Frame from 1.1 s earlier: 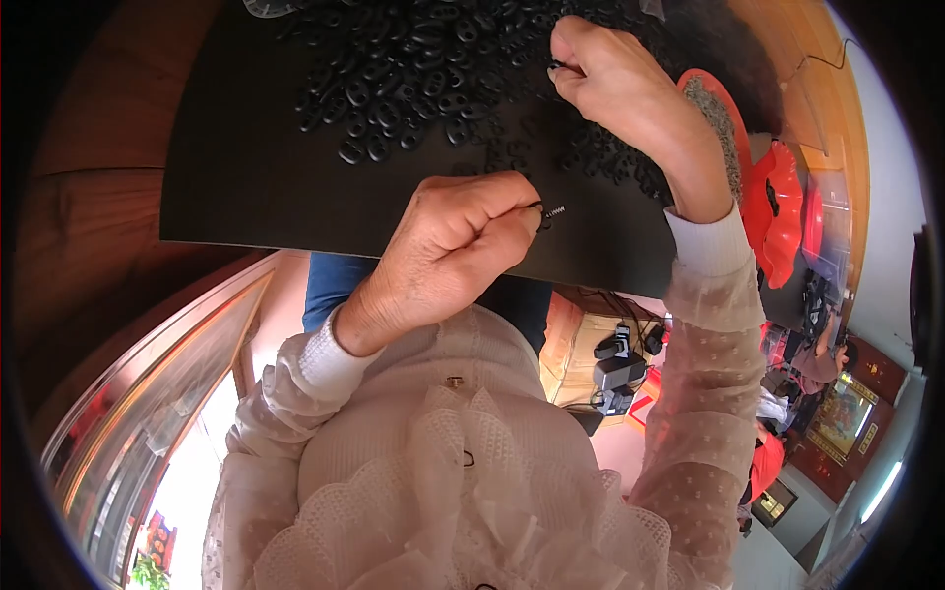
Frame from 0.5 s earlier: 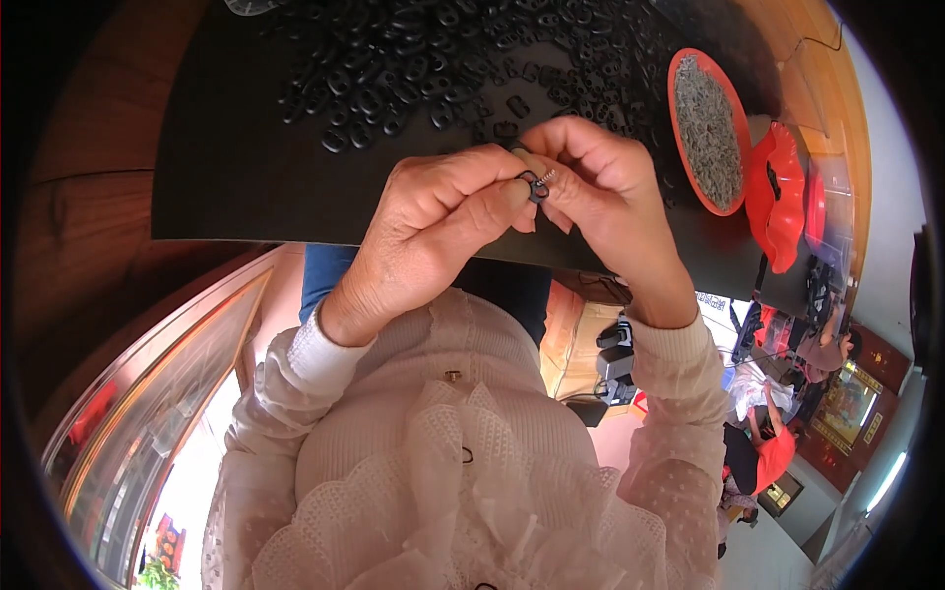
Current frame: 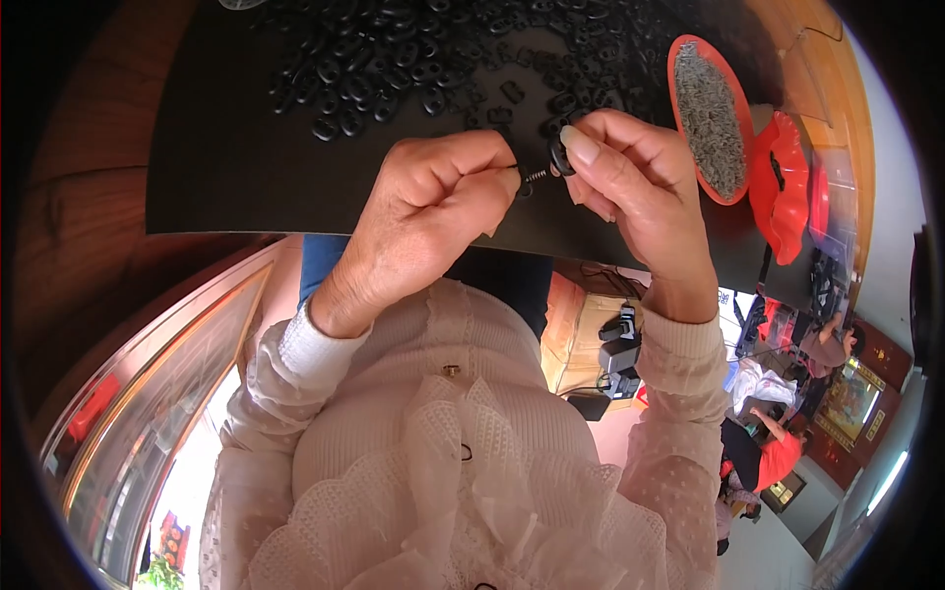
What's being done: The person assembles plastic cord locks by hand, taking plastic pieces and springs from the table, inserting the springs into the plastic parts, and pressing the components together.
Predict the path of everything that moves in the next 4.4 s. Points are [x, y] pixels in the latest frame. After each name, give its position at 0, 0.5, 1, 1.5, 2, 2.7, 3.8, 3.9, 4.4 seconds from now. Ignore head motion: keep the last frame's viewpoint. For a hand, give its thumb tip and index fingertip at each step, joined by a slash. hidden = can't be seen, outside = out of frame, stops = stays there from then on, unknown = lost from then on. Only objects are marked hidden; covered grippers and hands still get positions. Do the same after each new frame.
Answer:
black plastic plunger with metal spring: [526, 181] [528, 185] [529, 183] [532, 179] [533, 175] [532, 192] [536, 197] [537, 201] [532, 215]
black oval cord lock housing: [561, 156] [556, 168] [542, 173] [543, 175] [540, 174] [538, 192] [543, 197] [543, 202] [536, 215]
left hand: [501, 182]/[494, 202] [501, 185]/[501, 202] [505, 185]/[500, 207] [525, 179]/[515, 205] [525, 177]/[516, 207] [527, 159]/[518, 200] [511, 187]/[509, 210] [506, 196]/[501, 216] [508, 198]/[501, 222]
right hand: [568, 138]/[567, 173] [562, 157]/[565, 179] [543, 163]/[554, 187] [552, 160]/[561, 184] [544, 161]/[557, 177] [531, 205]/[551, 165] [525, 229]/[559, 206] [527, 231]/[553, 222] [536, 231]/[578, 209]

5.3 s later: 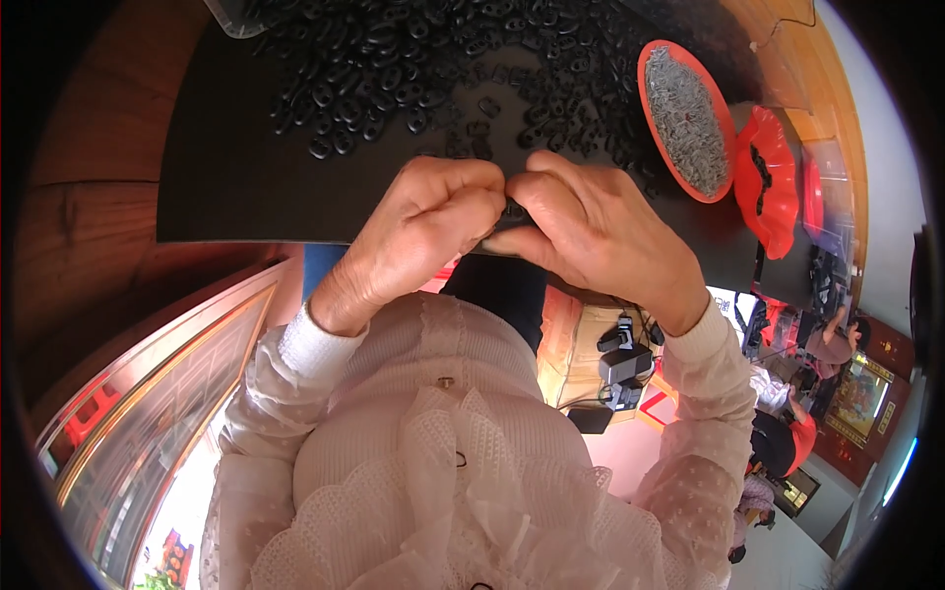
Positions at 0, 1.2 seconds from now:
black oval cord lock housing: [512, 212] [767, 166]
right hand: [499, 242]/[539, 211] [775, 174]/[773, 167]

